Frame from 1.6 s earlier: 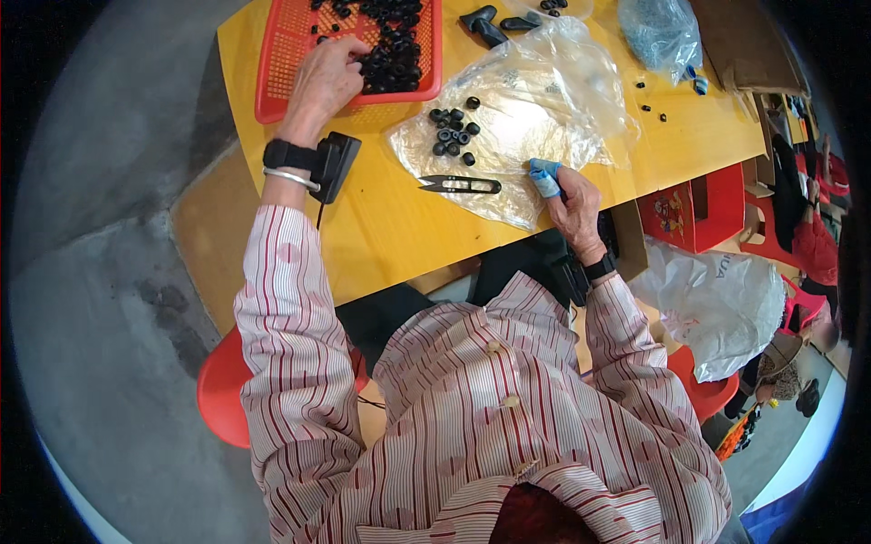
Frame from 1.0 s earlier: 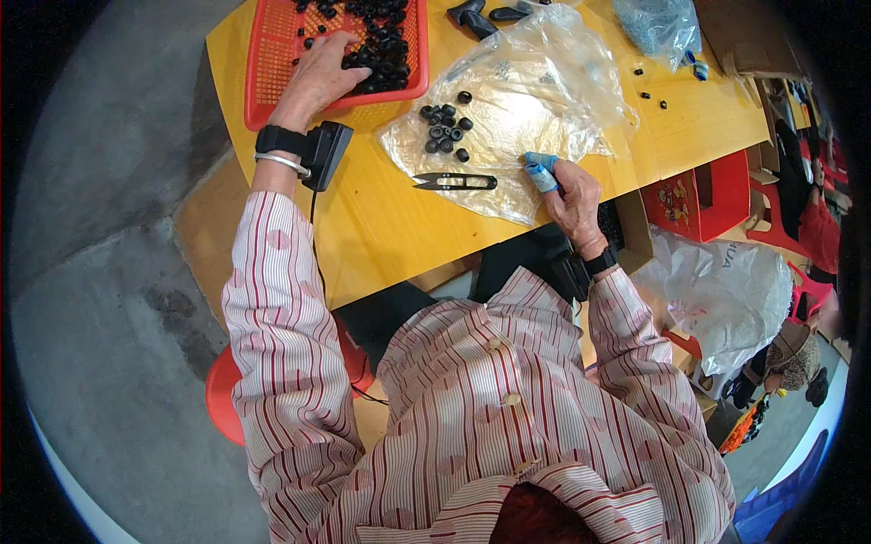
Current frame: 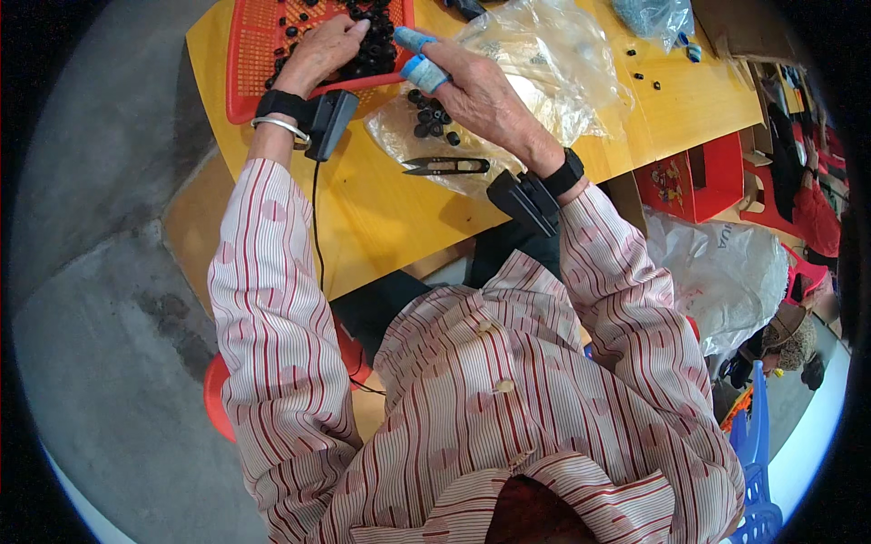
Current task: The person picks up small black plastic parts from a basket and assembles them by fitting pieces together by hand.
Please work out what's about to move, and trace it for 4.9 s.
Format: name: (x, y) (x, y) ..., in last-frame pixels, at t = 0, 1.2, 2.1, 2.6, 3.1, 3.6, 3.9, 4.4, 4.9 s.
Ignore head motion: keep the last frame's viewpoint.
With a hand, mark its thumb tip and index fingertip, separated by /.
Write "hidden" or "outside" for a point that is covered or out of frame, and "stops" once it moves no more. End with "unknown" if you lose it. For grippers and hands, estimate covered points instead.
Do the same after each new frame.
handful of small black plastic parts: hidden (370, 55) (376, 40) (339, 36) (438, 65) (457, 99) stops
left hand: (367, 22)/(352, 30) (380, 16)/(390, 33) (390, 21)/(396, 41) (323, 4)/(350, 12) (430, 22)/(462, 39) (478, 65)/(479, 83) (495, 84)/(471, 83) (482, 91)/(463, 78) (449, 98)/(460, 85)
right hand: (415, 72)/(408, 45) (410, 100)/(390, 67) (397, 93)/(362, 73) (414, 71)/(385, 36) (510, 152)/(509, 117) (502, 155)/(491, 129) (491, 151)/(476, 119) (497, 147)/(484, 122) (517, 144)/(507, 120)

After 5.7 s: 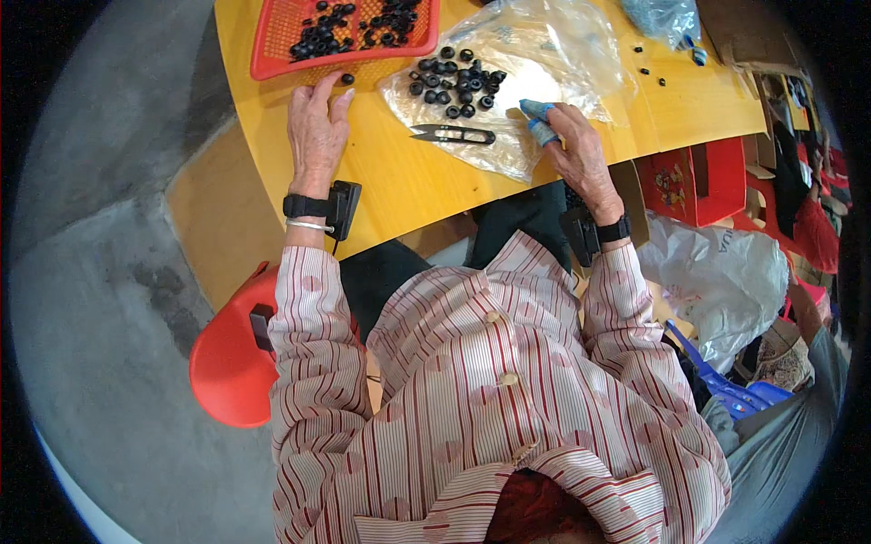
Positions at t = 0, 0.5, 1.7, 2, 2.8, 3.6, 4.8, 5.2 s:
small black plastic ring cap: (347, 79) (350, 114) (380, 146) (381, 145) (382, 143) (381, 144) (381, 140) (411, 147)
left hand: (347, 96)/(338, 74) (362, 116)/(355, 106) (387, 149)/(383, 137) (389, 147)/(384, 137) (388, 145)/(383, 135) (388, 147)/(384, 135) (386, 143)/(382, 130) (417, 156)/(410, 131)
right hand: (549, 137)/(539, 111) (555, 112)/(551, 94) (539, 55)/(531, 30) (532, 48)/(524, 27) (559, 94)/(559, 73) (533, 77)/(530, 55) (534, 95)/(532, 59) (506, 130)/(499, 85)

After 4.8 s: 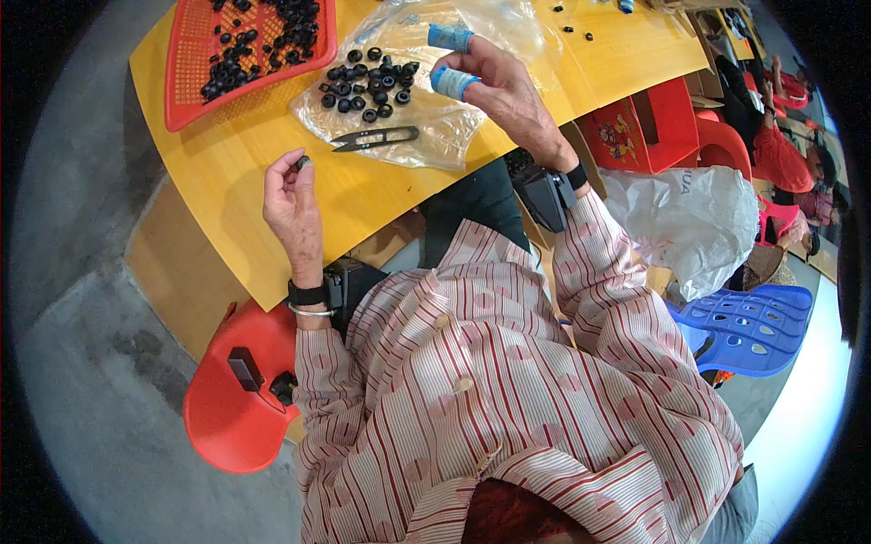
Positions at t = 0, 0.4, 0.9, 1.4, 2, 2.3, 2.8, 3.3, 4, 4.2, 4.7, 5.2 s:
small black plastic ring cap: (301, 163) (325, 165) (333, 183) (351, 184) (353, 180) (353, 181) (359, 192) (364, 202) (352, 193) (354, 192) (349, 188) (354, 171)
left hand: (306, 166)/(300, 153) (333, 173)/(321, 149) (343, 194)/(329, 166) (365, 197)/(347, 168) (350, 194)/(353, 167) (356, 193)/(350, 168) (373, 206)/(358, 189) (371, 207)/(364, 191) (358, 197)/(350, 185) (359, 198)/(351, 184) (355, 194)/(347, 180) (359, 178)/(350, 163)
right hand: (443, 79)/(436, 43) (417, 124)/(402, 79) (387, 167)/(363, 114) (397, 183)/(373, 150) (386, 160)/(360, 118) (406, 184)/(375, 158) (414, 221)/(362, 197) (410, 204)/(374, 173) (429, 78)/(418, 54) (426, 77)/(416, 54) (430, 87)/(428, 57) (430, 98)/(416, 68)

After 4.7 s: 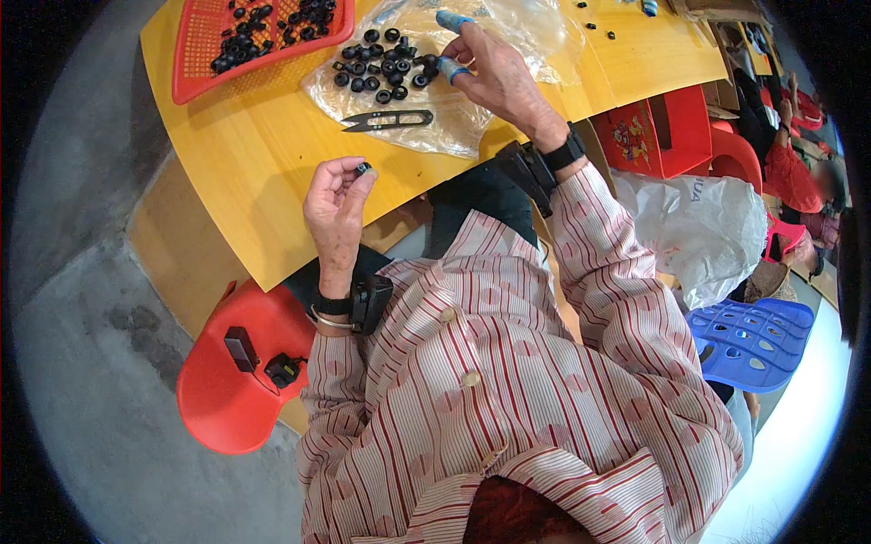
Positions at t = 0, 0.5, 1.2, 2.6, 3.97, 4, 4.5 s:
small black plastic ring cap: (362, 169) (368, 151) (363, 134) (362, 151) (386, 162) stops
small black plastic stem piece: (430, 68) (421, 77) (405, 104) (390, 152) (405, 154) stops
left hand: (368, 175)/(360, 160) (373, 158)/(365, 143) (376, 141)/(362, 126) (379, 159)/(356, 139) (389, 170)/(383, 149) stops
right hand: (451, 71)/(450, 41) (450, 83)/(438, 52) (421, 108)/(410, 66) (420, 162)/(412, 140) (427, 163)/(413, 139) stops

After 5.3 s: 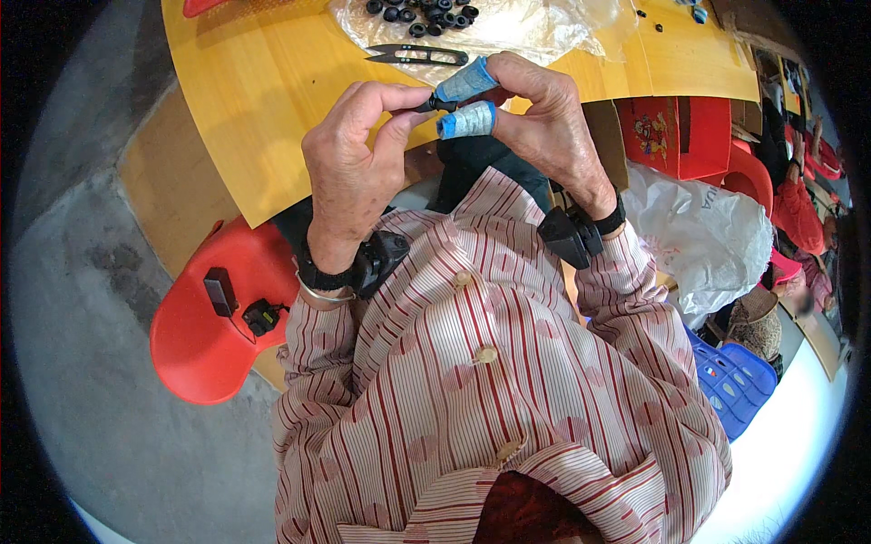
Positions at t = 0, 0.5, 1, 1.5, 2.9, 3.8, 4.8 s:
small black plastic ring cap: (423, 106) (426, 110) (420, 111) (424, 116) (424, 131) (427, 138) (420, 141)
small black plastic stem piece: (444, 105) (445, 106) (439, 110) (440, 115) (434, 133) (435, 138) (429, 141)
left hand: (410, 111)/(416, 95) (411, 116)/(419, 101) (410, 117)/(411, 101) (411, 120)/(408, 106) (406, 136)/(413, 124) (419, 156)/(419, 124) (409, 160)/(409, 128)
right hand: (468, 115)/(457, 87) (465, 113)/(450, 90) (463, 115)/(446, 95) (453, 121)/(440, 102) (441, 141)/(430, 124) (446, 149)/(431, 128) (430, 159)/(432, 133)

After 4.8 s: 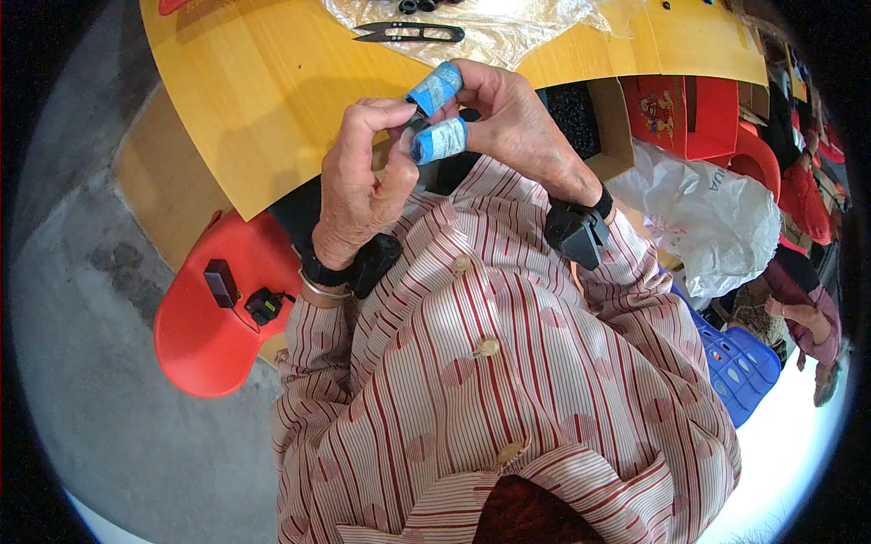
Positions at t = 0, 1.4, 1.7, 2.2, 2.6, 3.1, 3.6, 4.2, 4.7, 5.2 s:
small black plastic ring cap: (415, 124) (415, 121) (416, 125) (417, 125) (417, 129) (416, 134) (415, 140) (411, 144) (406, 165) hidden
small black plastic stem piece: (425, 124) (421, 126) (422, 129) (423, 130) (422, 136) (422, 143) (422, 151) (418, 156) (412, 175) hidden
left hand: (404, 144)/(402, 111) (405, 138)/(407, 106) (402, 138)/(405, 110) (399, 134)/(405, 111) (388, 150)/(428, 124) (397, 161)/(416, 132) (435, 190)/(404, 107) (426, 188)/(398, 113) (397, 164)/(402, 104) (401, 168)/(399, 111)
right hand: (426, 142)/(428, 115) (419, 143)/(423, 109) (414, 151)/(415, 109) (408, 154)/(417, 120) (416, 178)/(416, 152) (416, 178)/(415, 151) (410, 179)/(405, 137) (413, 179)/(412, 136) (423, 184)/(421, 149) (432, 181)/(424, 151)

